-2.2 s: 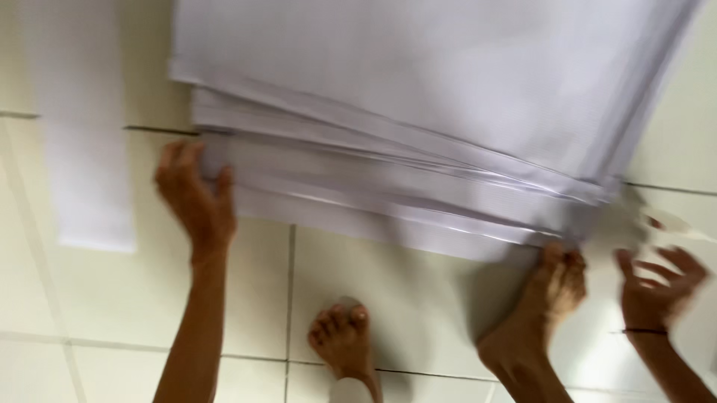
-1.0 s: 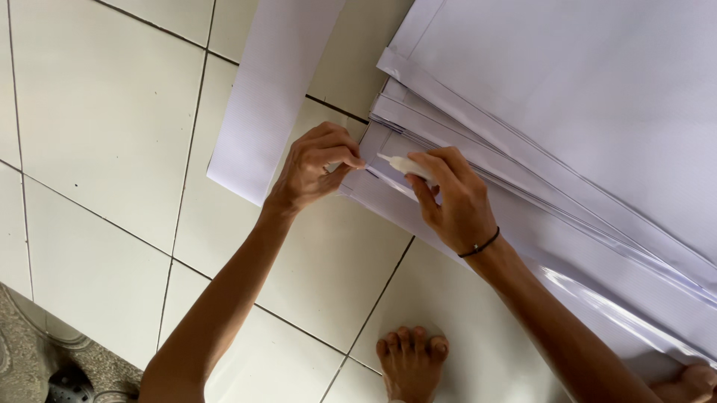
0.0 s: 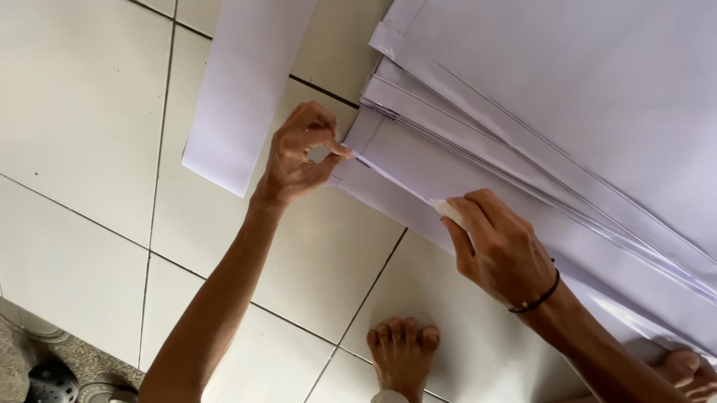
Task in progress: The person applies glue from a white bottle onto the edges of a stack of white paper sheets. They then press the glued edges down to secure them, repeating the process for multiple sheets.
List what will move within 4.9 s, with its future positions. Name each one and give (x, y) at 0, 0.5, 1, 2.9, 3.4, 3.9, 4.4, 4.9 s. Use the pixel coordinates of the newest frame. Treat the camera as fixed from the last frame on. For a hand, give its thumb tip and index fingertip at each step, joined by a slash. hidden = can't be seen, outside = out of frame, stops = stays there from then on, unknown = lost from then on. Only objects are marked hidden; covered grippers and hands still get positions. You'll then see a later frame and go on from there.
white glue bottle: (450, 210) (546, 271) (668, 338) hidden hidden outside stops
white sheet with folded hem: (470, 185) (500, 217) (490, 221) (524, 230) (537, 230) (531, 228) (530, 229) (524, 224)
left hand: (351, 153)/(348, 160) (352, 151)/(346, 157) (348, 153)/(340, 152) (355, 152)/(339, 131) (353, 146)/(342, 133) (405, 214)/(426, 200) (462, 257)/(486, 221) (524, 306)/(579, 291)
right hand: (449, 225)/(448, 212) (540, 280)/(543, 265) (661, 342)/(657, 332) (389, 277)/(401, 225) (420, 269)/(435, 208) (472, 309)/(481, 245) (543, 352)/(566, 296) (605, 379)/(623, 330)

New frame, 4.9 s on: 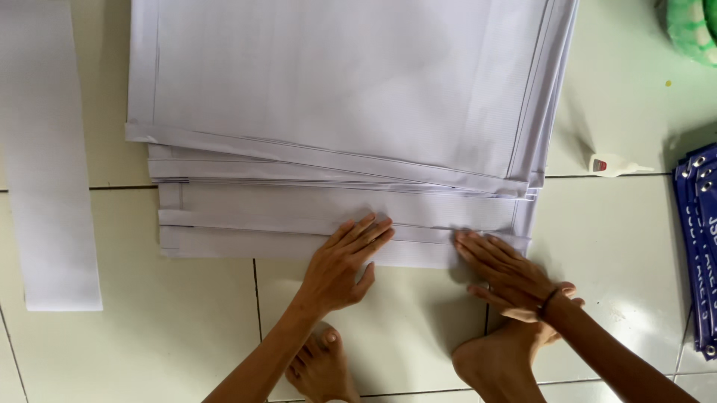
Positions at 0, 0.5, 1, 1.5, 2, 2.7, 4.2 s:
white glue bottle: (612, 166) (612, 166) (612, 166) (612, 166) (612, 166) (592, 192) (545, 216)
white sheet with folded hem: (342, 210) (364, 215) (350, 218) (348, 215) (345, 212) (367, 206) (349, 214)
left hand: (370, 272)/(393, 239) (194, 248)/(198, 225) (211, 235)/(206, 214) (362, 258)/(370, 231) (448, 284)/(469, 246) (473, 248)/(491, 229) (484, 286)/(507, 258)
right hand: (465, 296)/(455, 251) (488, 289)/(473, 245) (508, 257)/(515, 246) (498, 275)/(497, 237) (648, 326)/(671, 281) (587, 197)/(587, 177) (546, 228)/(542, 218)

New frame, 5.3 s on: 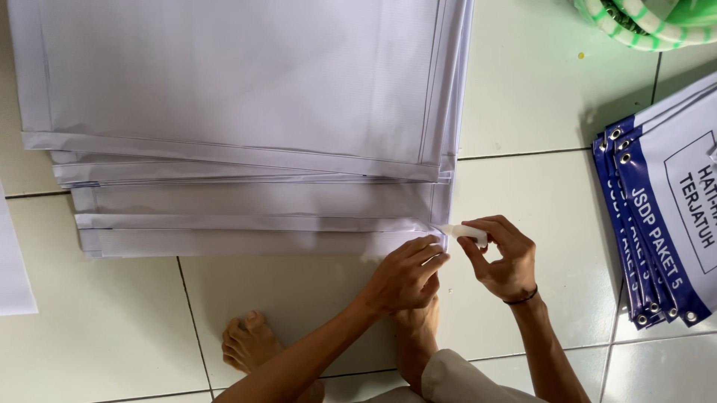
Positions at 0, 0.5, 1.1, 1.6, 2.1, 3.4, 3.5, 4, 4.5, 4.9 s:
white glue bottle: (467, 233) (470, 231) (474, 234) (506, 226) (515, 193) (515, 210) stops
stack of white sheets: (241, 73) (241, 73) (241, 73) (241, 73) (241, 73) (241, 73) (241, 73) (267, 51) (278, 49) (279, 48)
white sheet with folded hem: (263, 208) (261, 206) (263, 204) (263, 206) (266, 208) (272, 228) (265, 229) (254, 230) stops
left hand: (435, 277)/(448, 265) (428, 267)/(443, 249) (428, 263)/(443, 247) (431, 268)/(446, 243) (412, 274)/(440, 242) (116, 244)/(93, 224) (113, 230)/(90, 213) (111, 200)/(92, 161) (76, 176)/(75, 126) (109, 190)/(84, 144)
right hand: (461, 242)/(465, 232) (463, 237)/(464, 230) (468, 240)/(471, 236) (506, 234)/(510, 227) (507, 202)/(515, 191) (428, 244)/(427, 240) (426, 240)/(427, 234) (429, 190)/(424, 183) (446, 170)/(423, 160) (428, 191)/(425, 164)

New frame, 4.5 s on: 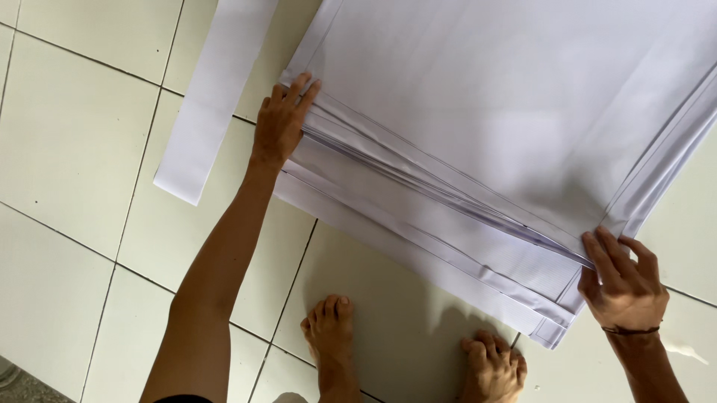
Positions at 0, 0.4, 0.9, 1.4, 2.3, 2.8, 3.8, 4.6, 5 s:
stack of white sheets: (499, 95) (502, 95) (491, 93) (476, 115) (469, 135) (474, 145) (492, 117) (503, 100) (503, 100)
white sheet with folded hem: (426, 229) (426, 229) (426, 229) (445, 251) hidden hidden hidden hidden hidden
white sheet with folded hem: (409, 257) (409, 257) (409, 257) (409, 257) (409, 257) (409, 257) (409, 257) (429, 235) (431, 240)
left hand: (289, 122)/(317, 88) (304, 142)/(315, 103) (293, 126)/(313, 94) (285, 172)/(273, 112) (280, 145)/(276, 133) (278, 141)/(272, 136) (294, 112)/(283, 96) (272, 175)/(257, 155) (280, 185)/(277, 160)
right hand: (606, 263)/(587, 242) (574, 273)/(589, 248) (614, 261)/(605, 246) (579, 315)/(600, 301) (563, 326)/(591, 321) (570, 326)/(585, 317) (613, 271)/(646, 264) (564, 338)/(572, 334) (541, 354)/(564, 334)

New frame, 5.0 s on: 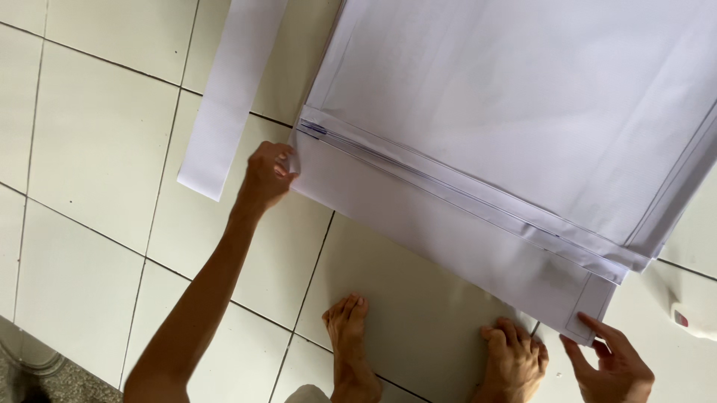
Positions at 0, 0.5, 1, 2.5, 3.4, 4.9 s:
white sheet with folded hem: (448, 233) (448, 235) (453, 221) (435, 223) (432, 226) (436, 217)
left hand: (298, 182)/(295, 158) (283, 176)/(289, 157) (294, 174)/(298, 159) (279, 177)/(293, 171) (294, 159)/(287, 165) (290, 161)/(276, 150)
right hand: (561, 343)/(585, 323) (560, 336)/(555, 315) (581, 347)/(600, 326) (590, 334)/(592, 324) (600, 317)/(607, 328) (588, 312)/(595, 331)

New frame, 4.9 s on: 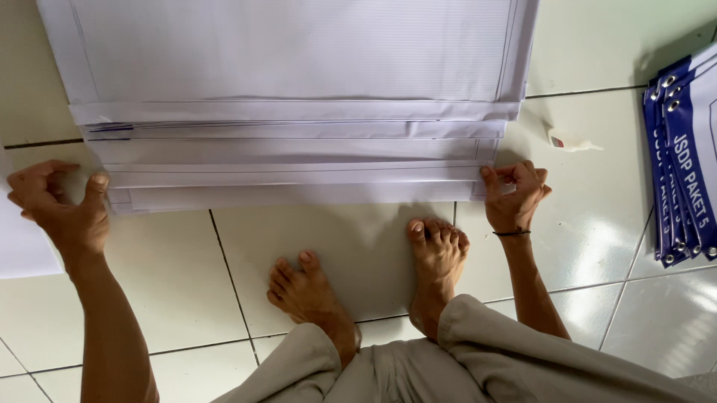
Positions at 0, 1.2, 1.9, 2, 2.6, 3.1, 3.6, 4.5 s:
left hand: (106, 179)/(76, 173) (108, 180)/(94, 182) (98, 179)/(85, 186) (106, 181)/(86, 187) (101, 173)/(82, 181) (98, 174)/(83, 181) (102, 177)/(86, 183) (78, 194)/(81, 179)
right hand: (485, 174)/(495, 187) (492, 176)/(518, 174) (458, 200)/(459, 171) (394, 237)/(399, 179) (254, 255)/(262, 179) (162, 257)/(155, 182) (150, 252)/(128, 188) (541, 153)/(581, 148)

